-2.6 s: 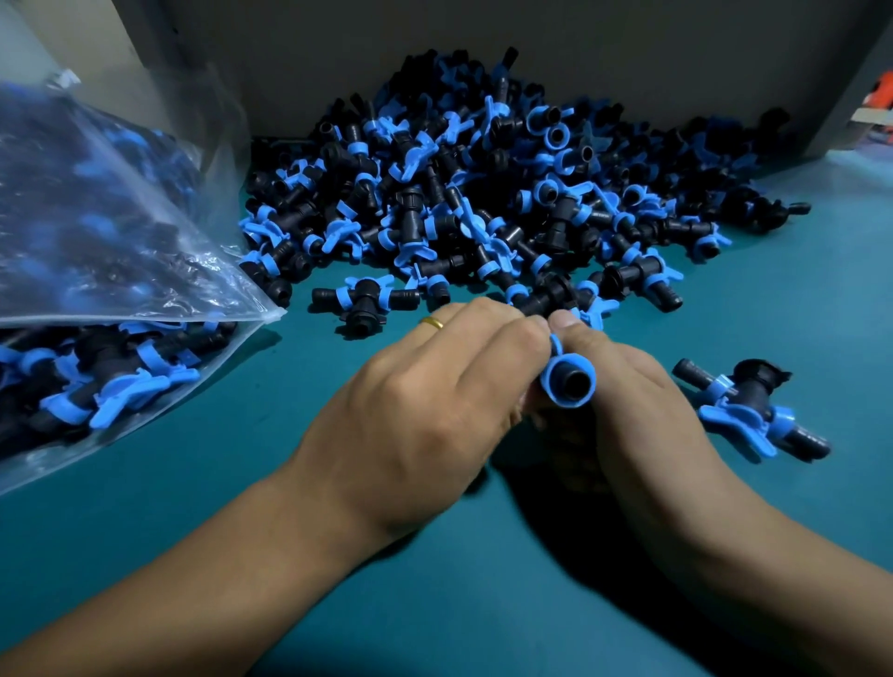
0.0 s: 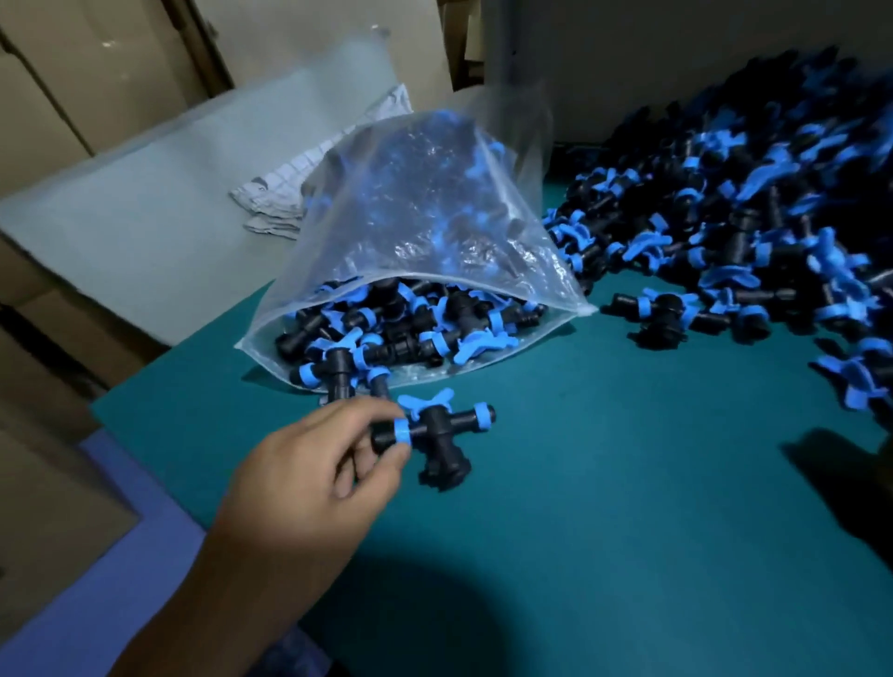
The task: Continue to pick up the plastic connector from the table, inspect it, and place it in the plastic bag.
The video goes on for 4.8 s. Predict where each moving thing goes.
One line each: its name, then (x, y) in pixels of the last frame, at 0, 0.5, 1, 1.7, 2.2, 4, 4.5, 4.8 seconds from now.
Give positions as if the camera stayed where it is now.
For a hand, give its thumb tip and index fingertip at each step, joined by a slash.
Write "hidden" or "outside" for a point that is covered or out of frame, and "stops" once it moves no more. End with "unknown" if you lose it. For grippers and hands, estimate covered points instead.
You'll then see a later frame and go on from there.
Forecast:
black and blue valve connector: (437, 430) (365, 338) hidden hidden hidden hidden hidden hidden
black and blue valve connector: (667, 315) (667, 315) (667, 315) (709, 356) (820, 393) hidden hidden hidden
left hand: (410, 445)/(406, 426) (382, 329)/(380, 325) (400, 299)/(383, 317) (726, 372)/(768, 322) (810, 421)/(806, 406) unknown

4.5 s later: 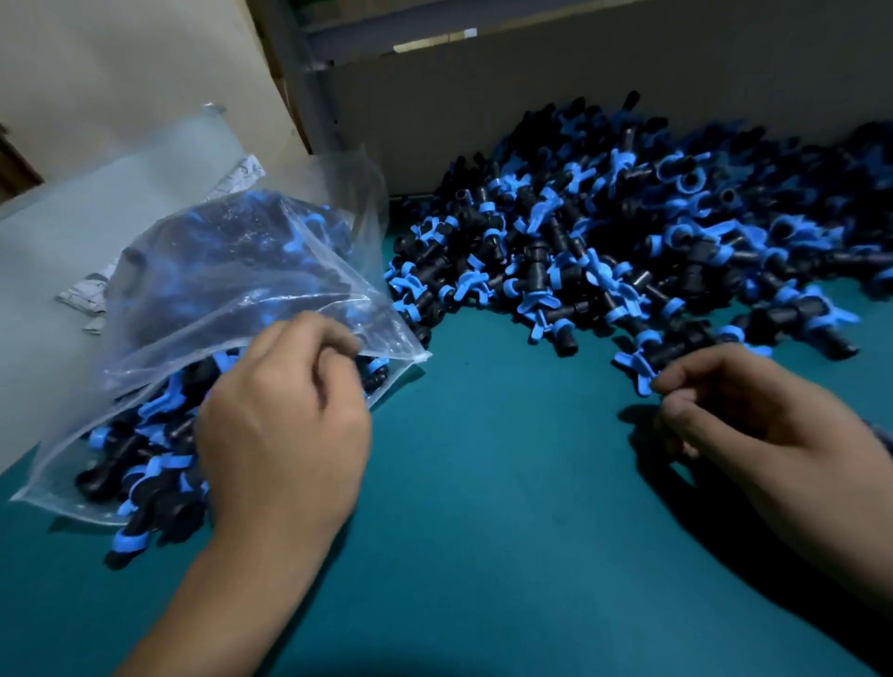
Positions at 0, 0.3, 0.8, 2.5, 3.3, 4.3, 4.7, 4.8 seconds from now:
black and blue valve connector: (555, 318) (559, 320) (588, 360) hidden hidden hidden hidden hidden
left hand: (320, 354)/(354, 345) (588, 351)/(572, 330) (554, 351)/(554, 343) unknown
right hand: (674, 398)/(661, 372) (666, 407)/(662, 395) (670, 398)/(672, 377) unknown

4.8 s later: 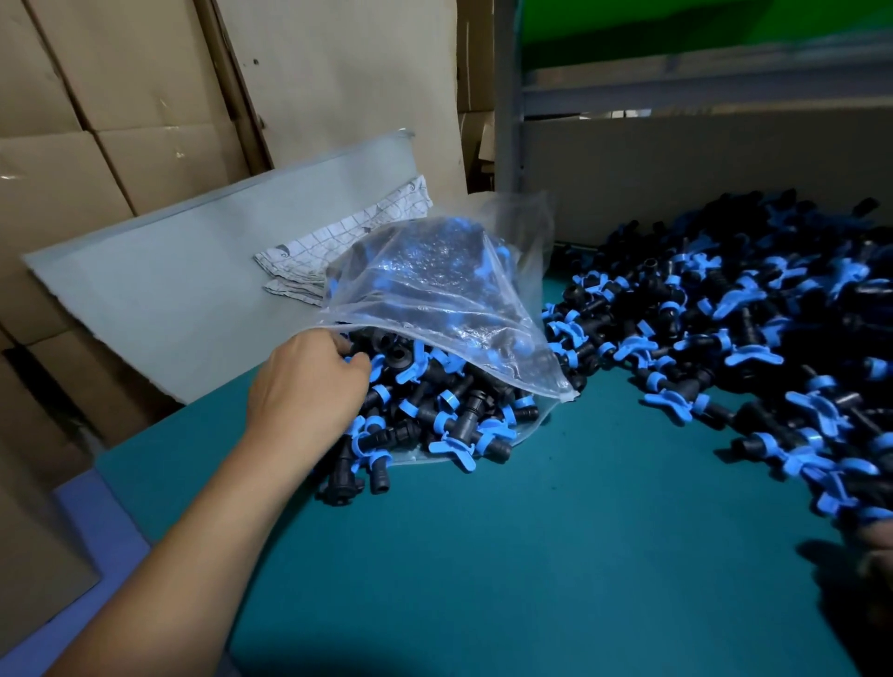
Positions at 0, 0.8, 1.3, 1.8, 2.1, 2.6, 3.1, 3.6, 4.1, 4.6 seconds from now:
black and blue valve connector: (679, 395) (679, 395) (700, 379) (811, 504) (820, 503) (828, 537) hidden hidden hidden hidden

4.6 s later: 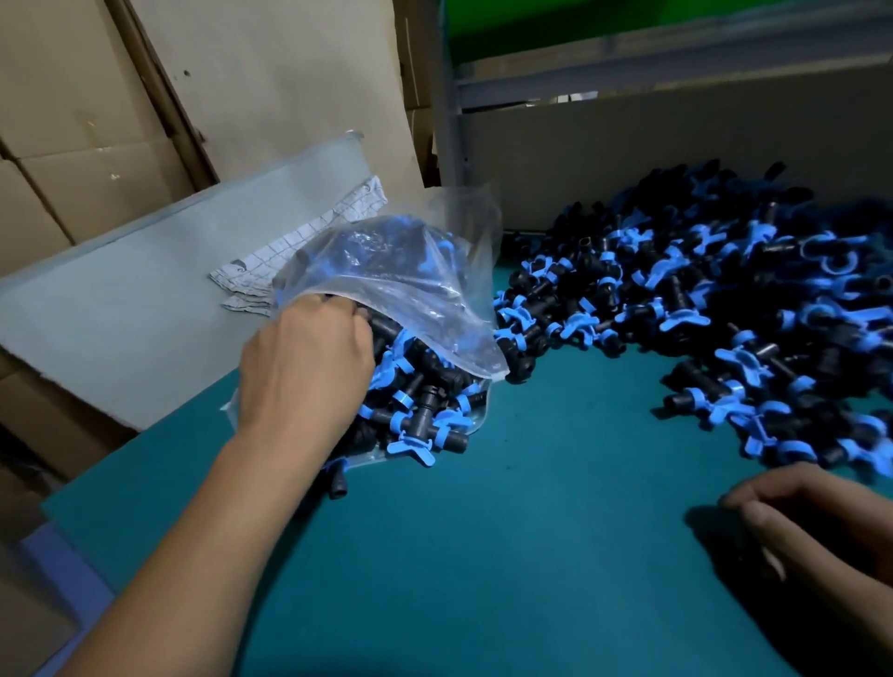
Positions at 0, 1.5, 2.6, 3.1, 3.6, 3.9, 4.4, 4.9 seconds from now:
black and blue valve connector: hidden (744, 480) (750, 458) hidden hidden hidden hidden hidden
black and blue valve connector: hidden (580, 367) (580, 367) (580, 367) (580, 367) (580, 367) (580, 367) (625, 391)

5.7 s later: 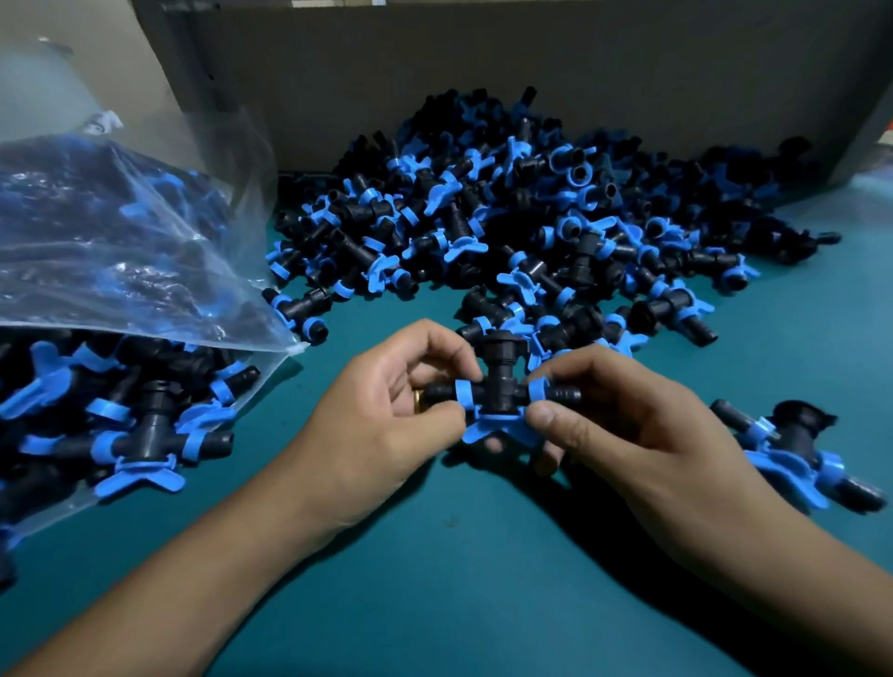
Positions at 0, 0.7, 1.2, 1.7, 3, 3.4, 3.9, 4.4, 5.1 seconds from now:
black and blue valve connector: (500, 395) (532, 369) hidden hidden hidden hidden hidden hidden hidden
black and blue valve connector: (304, 309) (304, 309) (304, 309) (304, 309) (304, 309) (304, 309) (412, 289) (505, 400) (522, 379)
left hand: (456, 411)/(469, 383) (482, 413)/(470, 380) unknown
right hand: (539, 407)/(532, 392) (585, 399)/(592, 368) unknown

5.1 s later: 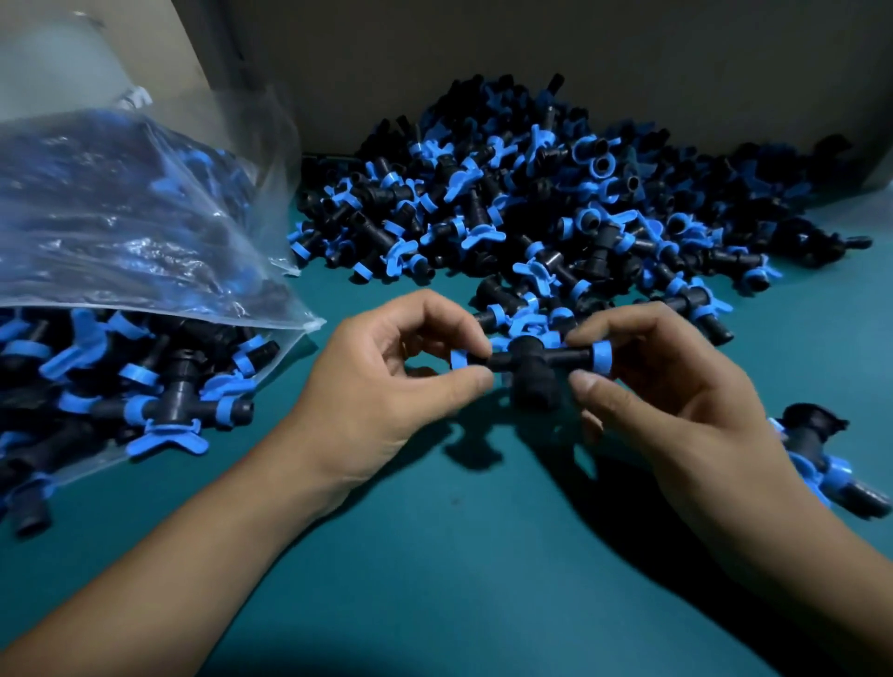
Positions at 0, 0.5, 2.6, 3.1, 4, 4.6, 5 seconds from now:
black and blue valve connector: (500, 302) (500, 302) (500, 302) (497, 329) (546, 352) (537, 350) (552, 374)

